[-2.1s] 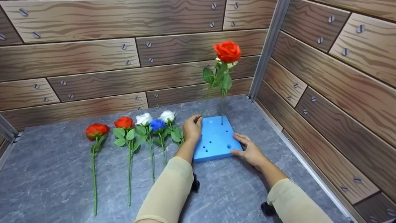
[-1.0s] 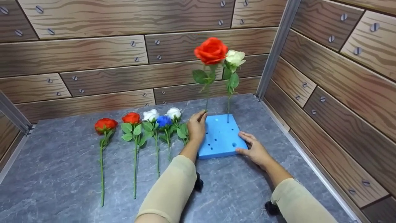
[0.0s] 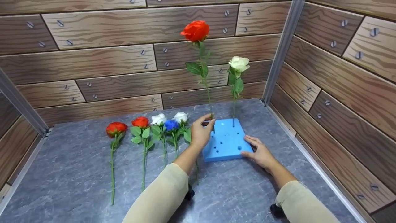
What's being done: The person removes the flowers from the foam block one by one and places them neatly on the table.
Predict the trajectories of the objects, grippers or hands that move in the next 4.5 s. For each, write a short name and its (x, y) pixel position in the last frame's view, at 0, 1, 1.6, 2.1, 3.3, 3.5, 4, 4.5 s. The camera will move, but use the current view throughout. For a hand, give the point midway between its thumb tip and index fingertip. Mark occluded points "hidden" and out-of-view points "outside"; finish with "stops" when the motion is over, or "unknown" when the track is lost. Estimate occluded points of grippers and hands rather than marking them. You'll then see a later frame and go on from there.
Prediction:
long-stemmed red rose: (205, 76) (187, 82) (176, 85) (161, 92) (135, 115) (131, 119) (112, 131) (95, 144)
left hand: (219, 120) (202, 130) (188, 136) (174, 141) (145, 157) (140, 160) (121, 167) (105, 175)

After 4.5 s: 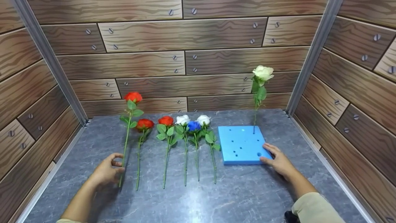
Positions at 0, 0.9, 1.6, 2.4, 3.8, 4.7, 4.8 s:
long-stemmed red rose: (127, 135) (121, 148) (121, 149) stops
left hand: (132, 164) (123, 171) (124, 175) (129, 163) (207, 143) (234, 139) (236, 139)

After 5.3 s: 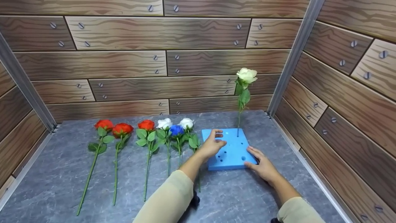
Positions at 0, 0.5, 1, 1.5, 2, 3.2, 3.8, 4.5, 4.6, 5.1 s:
pale yellow rose: (241, 102) (241, 102) (241, 102) (241, 102) (241, 102) (243, 109) (243, 112) (241, 112) (237, 111) (231, 106)
left hand: (229, 139) (235, 136) (240, 132) (241, 132) (243, 131) (246, 133) (246, 133) (246, 133) (244, 132) (242, 129)

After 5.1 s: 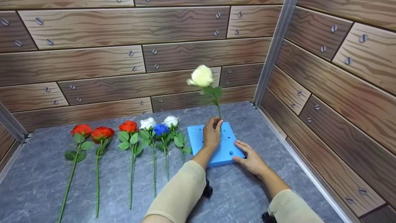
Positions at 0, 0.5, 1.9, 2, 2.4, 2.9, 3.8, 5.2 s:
pale yellow rose: (215, 100) (218, 97) (193, 102) (192, 102) (184, 105) (173, 109) (158, 118) (114, 136)
left hand: (228, 123) (229, 123) (207, 132) (205, 133) (196, 136) (186, 139) (171, 145) (128, 166)

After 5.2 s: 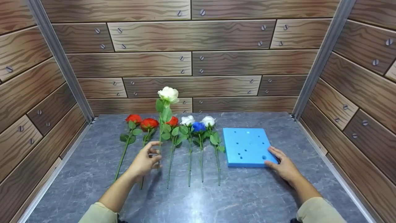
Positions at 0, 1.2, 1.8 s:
pale yellow rose: (161, 125) (128, 136) (110, 141)
left hand: (169, 152) (134, 158) (117, 160)

